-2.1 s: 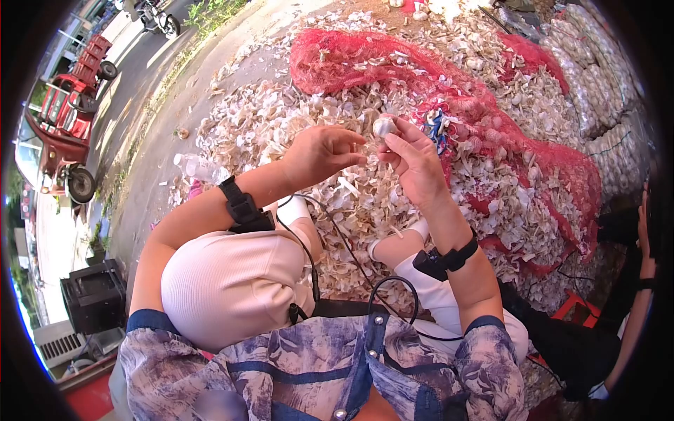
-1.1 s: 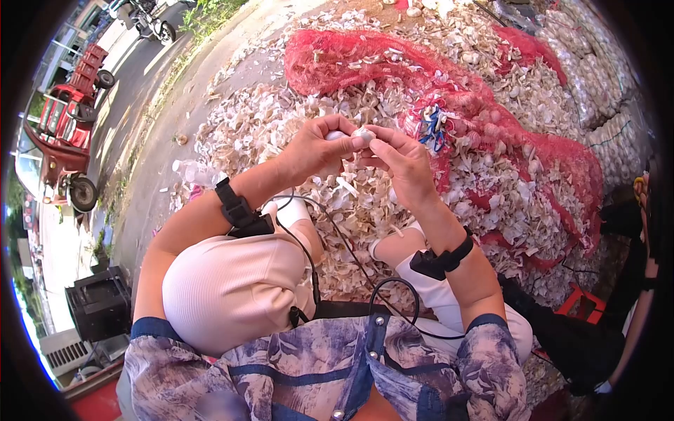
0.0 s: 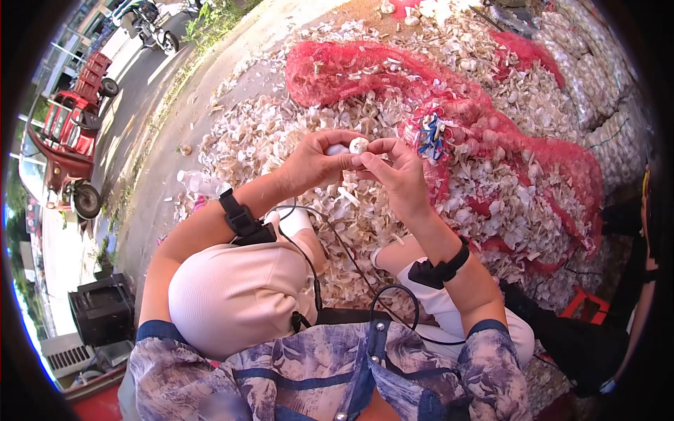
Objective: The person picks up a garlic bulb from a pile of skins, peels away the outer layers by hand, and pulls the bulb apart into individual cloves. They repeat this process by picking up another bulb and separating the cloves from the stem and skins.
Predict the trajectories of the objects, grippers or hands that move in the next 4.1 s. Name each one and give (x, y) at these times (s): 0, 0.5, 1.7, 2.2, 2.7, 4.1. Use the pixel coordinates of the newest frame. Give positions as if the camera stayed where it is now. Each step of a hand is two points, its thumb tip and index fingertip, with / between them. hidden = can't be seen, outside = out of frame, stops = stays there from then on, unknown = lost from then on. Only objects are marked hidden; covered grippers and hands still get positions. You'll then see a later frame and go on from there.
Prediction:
small white garlic bulb: (359, 146) (364, 153) (360, 145) (361, 145) (361, 145) (523, 154)
handful of peeled garlic bulbs: (337, 151) (341, 157) (334, 150) (336, 149) (336, 150) (490, 148)
left hand: (360, 158)/(364, 144) (363, 170)/(371, 151) (353, 150)/(363, 143) (356, 149)/(364, 141) (354, 148)/(362, 138) (383, 188)/(392, 134)
right hand: (370, 153)/(370, 150) (372, 157)/(372, 151) (374, 152)/(371, 146) (372, 153)/(379, 150) (369, 149)/(375, 149) (528, 126)/(492, 117)

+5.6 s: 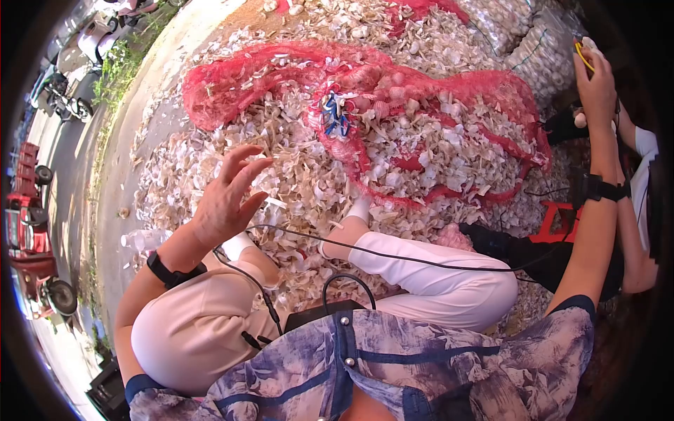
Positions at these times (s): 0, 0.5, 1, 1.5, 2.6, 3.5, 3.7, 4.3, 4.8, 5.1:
garlic bulb with dry stem: hidden hidden hidden (324, 129) (284, 144) (266, 149) (256, 148) (253, 143) (259, 149) (258, 146)
left hand: (264, 196)/(270, 160) (257, 193)/(263, 157) (274, 204)/(290, 170) (274, 149)/(273, 133) (193, 112)/(203, 138) (265, 172)/(269, 147) (251, 149)/(262, 134) (231, 141)/(254, 129) (255, 156)/(259, 132) (247, 148)/(260, 128)
right hand: (579, 56)/(584, 48) (376, 104)/(379, 90) (359, 125)/(365, 112) (316, 138)/(311, 128) (298, 122)/(268, 137) (258, 153)/(258, 139) (255, 149)/(243, 139) (276, 135)/(272, 133) (272, 149)/(267, 141) (279, 142)/(272, 136)

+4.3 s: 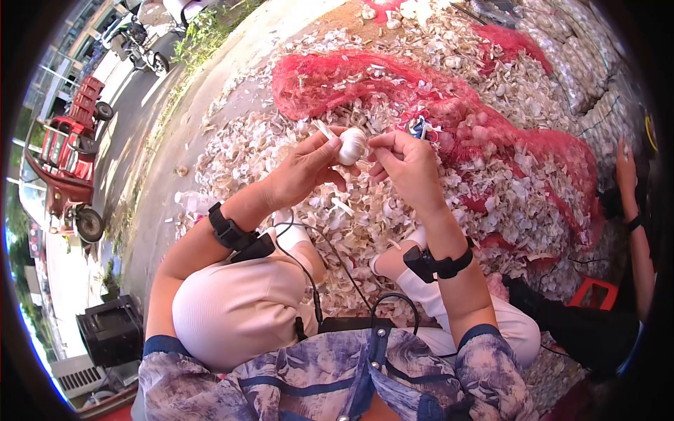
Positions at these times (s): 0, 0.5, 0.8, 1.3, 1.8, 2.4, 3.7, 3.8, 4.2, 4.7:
garlic bulb with dry stem: (351, 146) (355, 154) (355, 151) (355, 160) (352, 161) (344, 166) (346, 167) (346, 167) (346, 158) (349, 160)
left hand: (334, 139)/(355, 134) (353, 160)/(359, 138) (348, 150)/(361, 135) (351, 163)/(360, 140) (351, 167)/(356, 144) (348, 183)/(352, 152) (352, 173)/(355, 166) (352, 172)/(357, 165) (345, 164)/(355, 142) (345, 171)/(356, 140)
right hand: (375, 145)/(370, 142) (368, 158)/(363, 149) (376, 153)/(369, 145) (365, 160)/(365, 150) (360, 169)/(362, 152) (356, 172)/(359, 158) (363, 161)/(370, 161) (366, 161)/(369, 159) (397, 147)/(395, 139) (389, 140)/(391, 134)

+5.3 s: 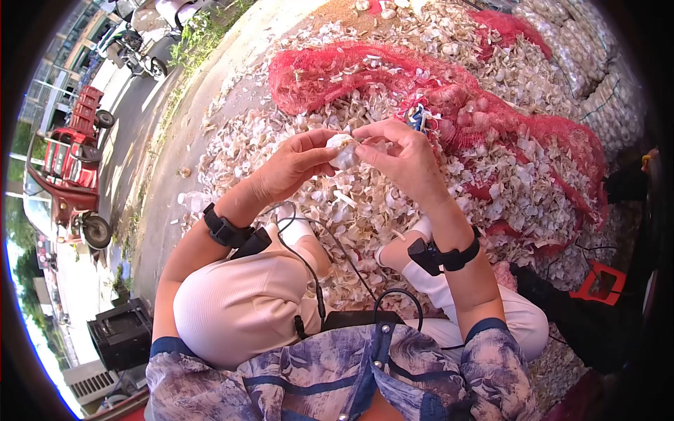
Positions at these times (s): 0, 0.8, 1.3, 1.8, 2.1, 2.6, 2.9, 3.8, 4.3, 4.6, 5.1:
garlic bulb with dry stem: (342, 152) (347, 158) (339, 156) (348, 149) (349, 153) (338, 146) (341, 149) (350, 149) (351, 148) (362, 137) (350, 154)
left hand: (335, 152)/(348, 137) (342, 157)/(351, 149) (328, 152)/(348, 139) (341, 156)/(348, 134) (334, 148)/(351, 132) (337, 152)/(350, 129) (345, 167)/(351, 131) (327, 146)/(331, 137) (333, 149)/(331, 146) (345, 177)/(342, 170) (340, 148)/(339, 145)
right hand: (362, 150)/(362, 139) (362, 152)/(364, 143) (379, 137)/(378, 124) (372, 142)/(377, 139) (380, 136)/(378, 138) (359, 147)/(361, 145) (376, 133)/(376, 126) (344, 159)/(346, 133) (351, 155)/(347, 135) (368, 142)/(364, 122) (344, 168)/(343, 138)

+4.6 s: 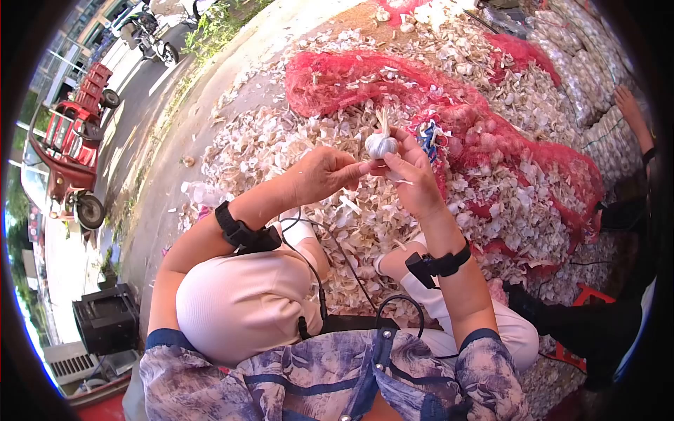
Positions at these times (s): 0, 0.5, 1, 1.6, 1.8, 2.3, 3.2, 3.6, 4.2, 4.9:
garlic bulb with dry stem: (381, 145) (371, 161) (367, 161) (376, 150) (367, 153) (364, 157) (353, 156) (354, 163) (353, 164) (322, 156)
left hand: (362, 183)/(358, 176) (361, 153)/(360, 151) (357, 160)/(352, 161) (367, 165)/(365, 170) (367, 158)/(372, 149) (374, 170)/(373, 145) (364, 158)/(374, 147) (365, 173)/(371, 155) (367, 178)/(373, 160) (347, 124)/(347, 140)
right hand: (388, 151)/(385, 132) (364, 173)/(364, 145) (356, 176)/(360, 144) (370, 162)/(372, 135) (368, 165)/(365, 134) (382, 152)/(383, 151) (389, 151)/(388, 148) (365, 167)/(368, 176) (422, 133)/(414, 136) (453, 155)/(460, 140)

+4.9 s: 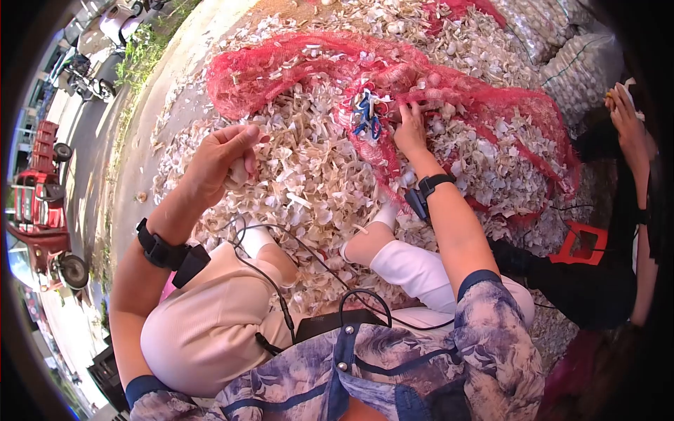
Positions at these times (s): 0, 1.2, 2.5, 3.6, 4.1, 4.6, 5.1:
large garlic bulb with stem: hidden hidden (313, 127) (294, 137) (274, 154) (274, 141) (279, 143)

